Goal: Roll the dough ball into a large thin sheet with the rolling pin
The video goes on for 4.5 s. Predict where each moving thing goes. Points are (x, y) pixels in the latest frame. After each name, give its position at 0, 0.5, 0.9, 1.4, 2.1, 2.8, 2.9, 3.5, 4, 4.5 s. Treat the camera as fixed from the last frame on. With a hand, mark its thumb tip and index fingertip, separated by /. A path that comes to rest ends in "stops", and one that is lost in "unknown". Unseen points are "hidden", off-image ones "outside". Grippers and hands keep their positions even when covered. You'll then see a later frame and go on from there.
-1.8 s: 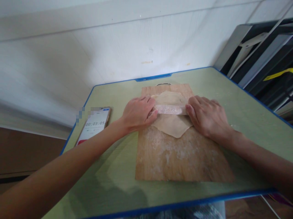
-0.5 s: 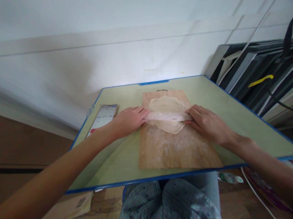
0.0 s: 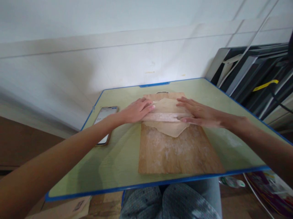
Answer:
wooden rolling pin: (165, 117) (168, 120) (170, 126) (170, 134) (167, 121) (167, 116) (167, 120) (167, 116) stops
sheet of dough: (168, 116) (168, 116) (169, 115) (169, 116) (167, 112) (167, 108) (167, 109) (169, 110) stops
wooden cutting board: (173, 131) (173, 131) (173, 131) (173, 131) (173, 130) (172, 122) stops
left hand: (153, 106)/(153, 107) (153, 107)/(153, 103) (153, 120)/(150, 111) (155, 143)/(149, 123) (155, 115)/(151, 111) (156, 112)/(151, 108) (158, 121)/(151, 110) (158, 109)/(154, 105) (159, 106)/(154, 99) (157, 105)/(156, 97)
right hand: (181, 119)/(175, 106) (186, 118)/(178, 104) (185, 134)/(182, 113) (190, 151)/(187, 125) (177, 115)/(174, 103) (179, 115)/(177, 106) (181, 123)/(180, 110) (178, 114)/(177, 105) (178, 112)/(177, 102) (177, 109)/(176, 101)

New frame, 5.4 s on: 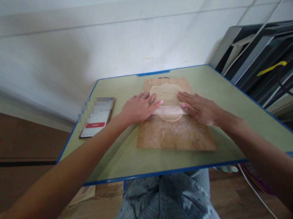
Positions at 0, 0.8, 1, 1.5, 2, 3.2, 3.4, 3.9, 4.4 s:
wooden rolling pin: (168, 110) (169, 123) (170, 130) (169, 112) (169, 75) (167, 99) (169, 97) (168, 91) (170, 87)
sheet of dough: (168, 102) (169, 103) (169, 104) (168, 102) (168, 102) (169, 111) (169, 112) (167, 115) (168, 114)
wooden cutting board: (171, 113) (171, 113) (172, 115) (171, 114) (171, 114) (172, 127) (172, 127) (170, 126) (170, 125)
left hand: (160, 103)/(155, 97) (163, 130)/(153, 111) (166, 144)/(153, 116) (151, 124)/(150, 107) (167, 122)/(165, 104) (158, 115)/(154, 99) (163, 98)/(153, 86) (166, 78)/(158, 87) (165, 73)/(157, 82)
right hand: (181, 106)/(176, 97) (185, 134)/(182, 114) (190, 142)/(183, 122) (188, 111)/(188, 107) (182, 81)/(183, 81) (186, 102)/(184, 96) (185, 99)/(182, 94) (179, 81)/(176, 81) (180, 80)/(176, 80)

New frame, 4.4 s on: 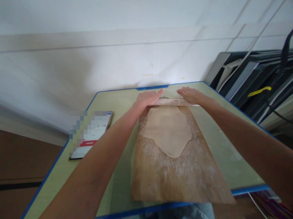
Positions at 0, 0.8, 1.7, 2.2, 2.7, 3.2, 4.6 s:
wooden rolling pin: (169, 102) (170, 109) (167, 101) (169, 105) (168, 113) (169, 106) (169, 108)
left hand: (165, 90)/(157, 96) (164, 104)/(155, 100) (163, 85)/(156, 91) (164, 96)/(156, 101) (163, 118)/(156, 105) (164, 100)/(155, 101) (163, 107)/(157, 98)
right hand: (179, 96)/(174, 95) (183, 106)/(180, 102) (175, 92)/(173, 94) (178, 99)/(178, 102) (184, 118)/(181, 108) (176, 101)/(176, 101) (179, 108)/(177, 102)

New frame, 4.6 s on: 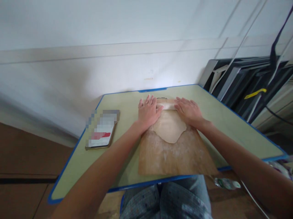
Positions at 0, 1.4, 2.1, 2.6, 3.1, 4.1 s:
sheet of dough: (168, 123) (167, 130) (168, 123) (169, 123) (167, 132) (168, 122)
right hand: (175, 105)/(174, 101) (171, 95)/(170, 98) (176, 111)/(174, 104) (173, 105)/(172, 99) (170, 97)/(169, 99) (175, 110)/(174, 104)

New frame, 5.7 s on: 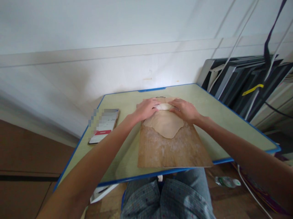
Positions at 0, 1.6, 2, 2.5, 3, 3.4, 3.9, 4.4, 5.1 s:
left hand: (157, 110)/(161, 106) (158, 105)/(160, 104) (158, 101)/(157, 98) (156, 97)/(155, 101) (158, 102)/(156, 103) (158, 99)/(155, 104) (160, 99)/(155, 103) (154, 101)/(150, 104) (153, 98)/(149, 104)
right hand: (171, 109)/(167, 106) (173, 102)/(170, 102) (175, 103)/(173, 97) (173, 100)/(170, 97) (175, 104)/(172, 101) (173, 99)/(172, 102) (171, 98)/(174, 103) (172, 100)/(173, 105) (171, 98)/(173, 104)

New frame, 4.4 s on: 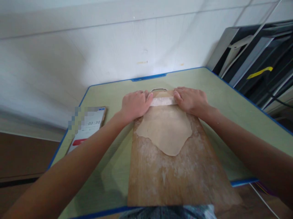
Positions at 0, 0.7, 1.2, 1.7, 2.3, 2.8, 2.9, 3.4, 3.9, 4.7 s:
wooden rolling pin: (163, 101) (163, 100) (162, 96) (162, 93) (160, 90) (158, 92) (158, 92) (179, 65) (202, 67) (195, 70)
left hand: (151, 95)/(146, 98) (149, 91)/(144, 98) (149, 87)/(145, 94) (148, 85)/(145, 93) (147, 85)/(144, 88) (144, 81)/(146, 84) (138, 83)/(143, 84) (148, 108)/(145, 110) (153, 109)/(153, 111) (153, 101)/(151, 100)
right hand: (176, 93)/(176, 98) (173, 89)/(175, 97) (172, 84)/(175, 91) (171, 82)/(175, 88) unknown

